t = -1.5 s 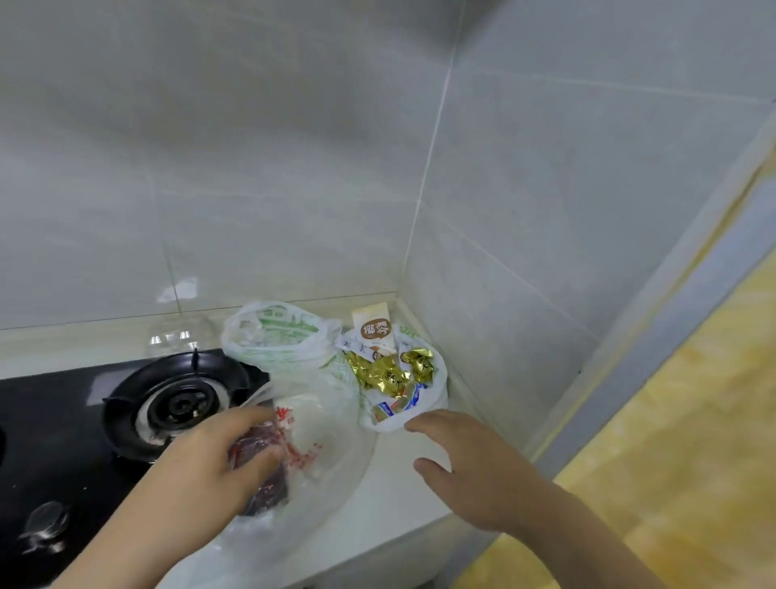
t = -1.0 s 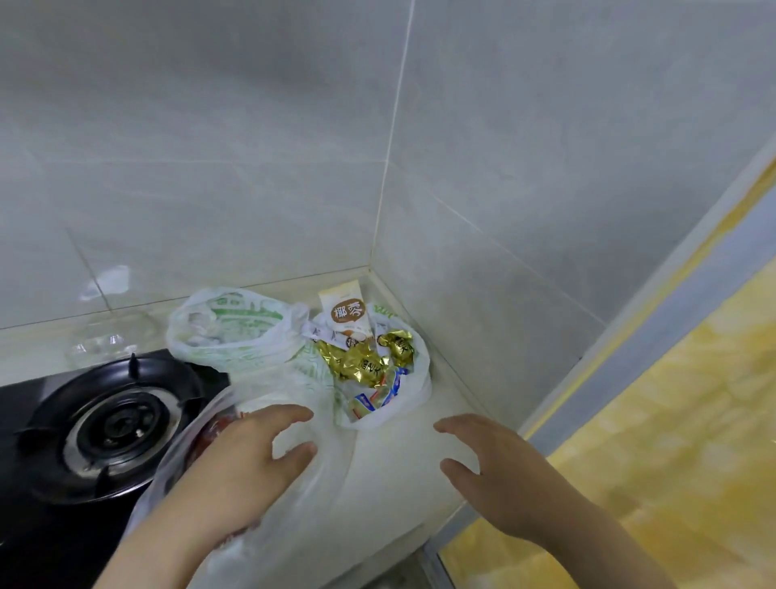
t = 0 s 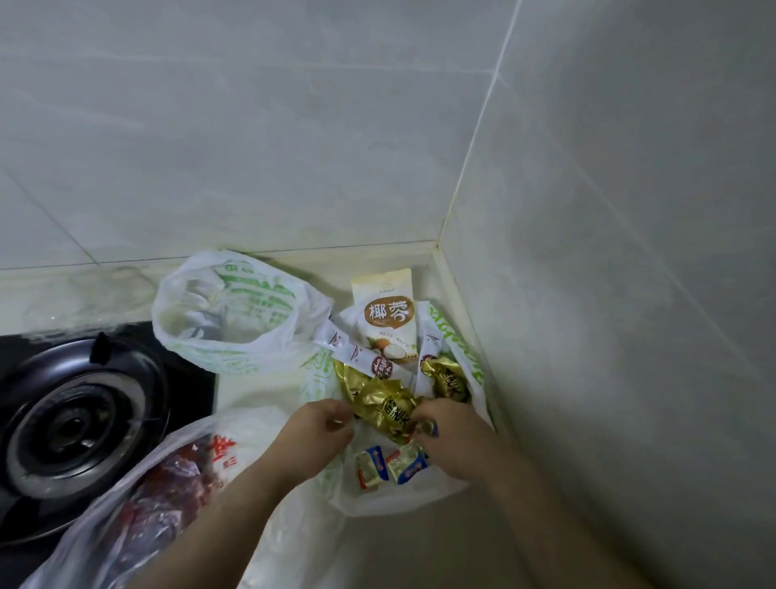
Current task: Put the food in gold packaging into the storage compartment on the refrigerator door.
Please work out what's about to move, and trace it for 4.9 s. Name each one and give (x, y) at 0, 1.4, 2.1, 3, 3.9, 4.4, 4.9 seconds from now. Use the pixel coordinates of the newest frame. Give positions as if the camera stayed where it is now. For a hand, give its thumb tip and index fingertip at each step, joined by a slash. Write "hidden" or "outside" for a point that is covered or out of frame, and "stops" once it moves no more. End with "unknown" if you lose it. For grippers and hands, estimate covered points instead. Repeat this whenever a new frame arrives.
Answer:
gold and blue butter packets: (371, 468) (409, 463) (380, 439) (375, 464) outside hidden hidden
gold and blue butter packets: (407, 460) (435, 435) (433, 415) (400, 482) outside hidden hidden
left hand: (347, 431)/(360, 429) (403, 462)/(406, 445) (380, 438)/(388, 435) (385, 446)/(402, 436) outside unknown
right hand: (416, 427)/(407, 416) (428, 441)/(436, 428) (426, 423)/(427, 400) (409, 486)/(374, 433) outside unknown

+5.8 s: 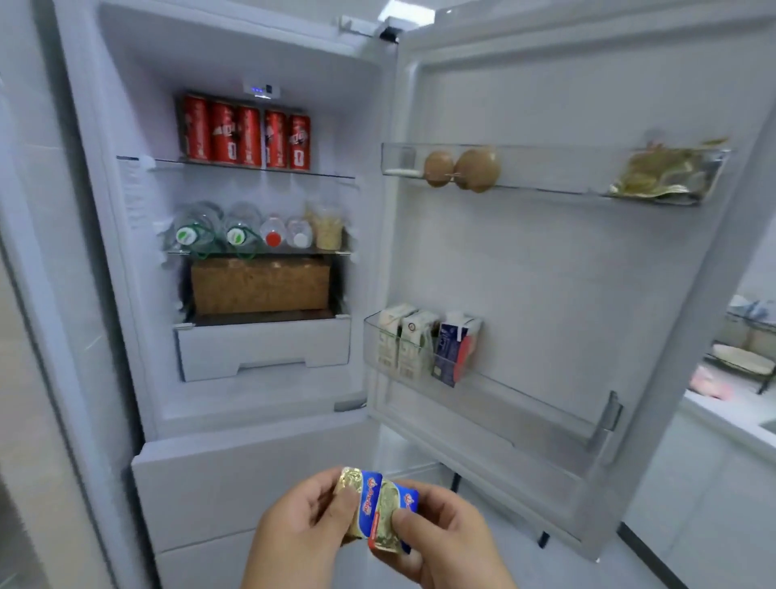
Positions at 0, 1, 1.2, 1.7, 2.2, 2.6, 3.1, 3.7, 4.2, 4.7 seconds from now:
gold and blue butter packets: (360, 503) (561, 343) (568, 371) (566, 404) (564, 409) (580, 417) (578, 411) stops
gold and blue butter packets: (394, 516) (631, 364) (632, 390) (617, 405) (609, 398) (618, 402) (614, 393) (603, 377) (593, 388) (587, 415)
left hand: (352, 490)/(358, 478) (560, 341)/(563, 343) (573, 373)/(570, 382) (571, 407)/(570, 409) (562, 423)/(562, 422) (572, 418)/(583, 433) (565, 396)/(567, 406) (592, 375)/(603, 362) (580, 381)/(584, 376) (576, 414)/(577, 416)
right hand: (382, 532)/(373, 519) (630, 366)/(629, 350) (633, 392)/(631, 374) (618, 407)/(614, 393) (608, 399)/(603, 387) (620, 405)/(609, 392) (617, 395)/(609, 381) (607, 374)/(621, 379) (606, 386)/(612, 384) (621, 428)/(621, 413)

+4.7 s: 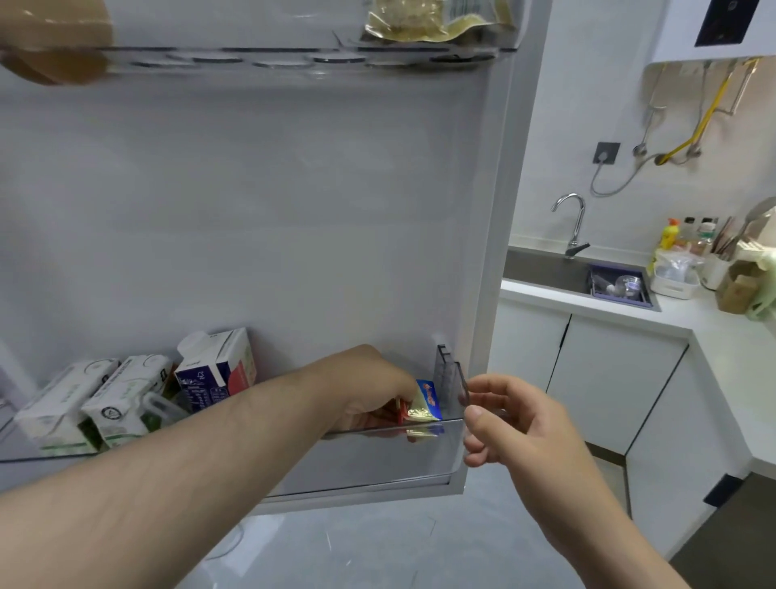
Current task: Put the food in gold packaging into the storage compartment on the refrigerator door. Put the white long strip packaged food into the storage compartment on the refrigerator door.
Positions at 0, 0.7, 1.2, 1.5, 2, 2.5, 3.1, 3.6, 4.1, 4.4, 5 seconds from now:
gold and blue butter packets: (421, 402) (414, 389) (411, 384) (409, 380) (409, 380) (409, 380) hidden hidden hidden hidden hidden
left hand: (408, 406)/(410, 409) (402, 390)/(414, 398) (394, 376)/(415, 397) (394, 366)/(415, 391) (417, 365)/(437, 324) outside unknown
right hand: (464, 409)/(458, 391) (476, 417)/(456, 401) (478, 422)/(457, 409) (476, 426)/(460, 411) (501, 437)/(499, 400) outside unknown

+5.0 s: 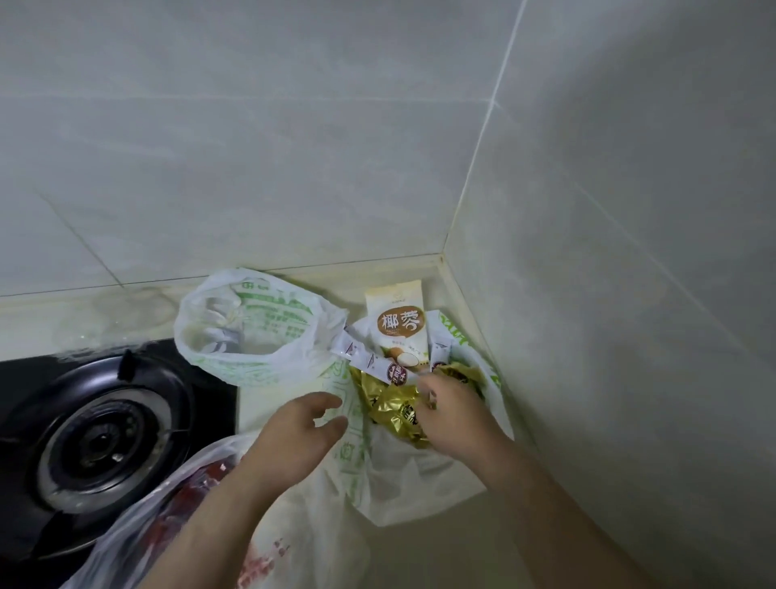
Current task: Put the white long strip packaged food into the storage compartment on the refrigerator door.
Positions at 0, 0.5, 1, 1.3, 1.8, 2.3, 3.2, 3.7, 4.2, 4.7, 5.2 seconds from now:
long white milk powder sachets: hidden (344, 341) (345, 340) (349, 337) (366, 339) (357, 329) (370, 333) (344, 400) (288, 472) outside hidden
long white milk powder sachets: (376, 364) (372, 359) (376, 358) (384, 354) (414, 343) (429, 338) (422, 315) (395, 360) (391, 526) outside hidden
left hand: (344, 418)/(345, 401) (345, 372)/(356, 365) (346, 371)/(362, 354) (352, 368)/(362, 358) (370, 349)/(365, 345) (356, 337)/(355, 332) (365, 347)/(378, 342) (342, 430)/(367, 411) (292, 445)/(318, 477) outside unknown
right hand: (419, 400)/(413, 393) (382, 369)/(386, 371) (382, 372)/(379, 364) (391, 367)/(386, 357) (412, 355)/(410, 348) (423, 352)/(433, 352) (421, 310)/(408, 297) (396, 334)/(378, 324) (407, 463)/(380, 449) outside unknown

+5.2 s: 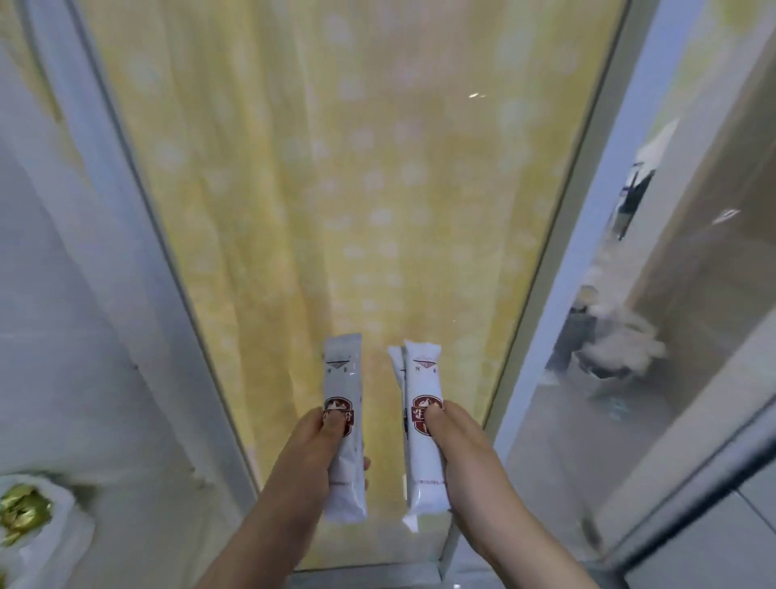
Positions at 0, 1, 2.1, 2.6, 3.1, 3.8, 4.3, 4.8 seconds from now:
long white milk powder sachets: (343, 426) outside hidden hidden hidden hidden hidden hidden
long white milk powder sachets: (422, 427) outside hidden hidden hidden hidden hidden hidden
left hand: (339, 410)/(353, 428) outside unknown
right hand: (421, 407)/(419, 440) outside unknown

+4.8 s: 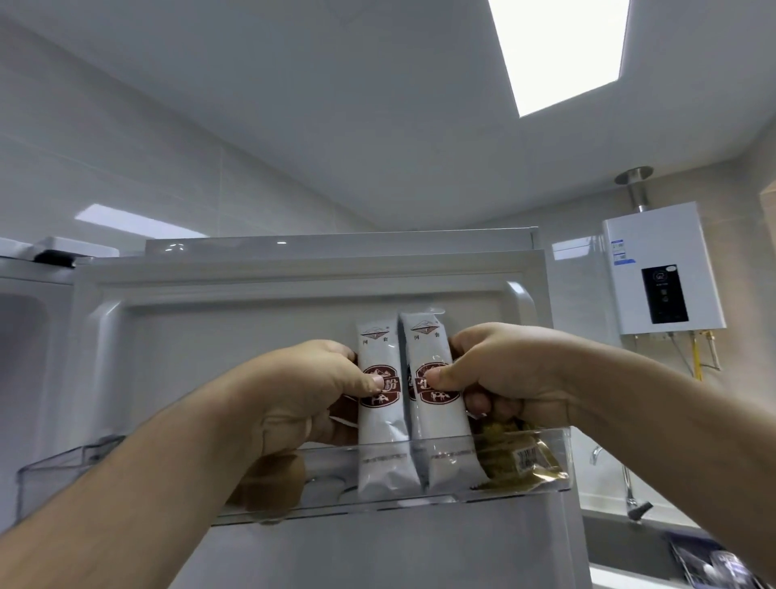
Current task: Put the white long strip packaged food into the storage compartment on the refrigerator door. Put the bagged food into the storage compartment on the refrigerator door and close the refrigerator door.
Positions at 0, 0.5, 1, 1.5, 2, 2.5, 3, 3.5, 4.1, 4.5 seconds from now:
long white milk powder sachets: (383, 403) (384, 399) (391, 407) (394, 405) (395, 367) (395, 367) hidden hidden hidden hidden
left hand: (377, 391)/(387, 389) (380, 385)/(387, 385) (382, 407)/(394, 395) (411, 394)/(385, 365) (490, 460)/(472, 390) outside unknown
right hand: (422, 382)/(427, 390) (432, 368)/(435, 379) (427, 371)/(429, 353) (430, 369)/(447, 303) (498, 412)/(485, 369) outside unknown

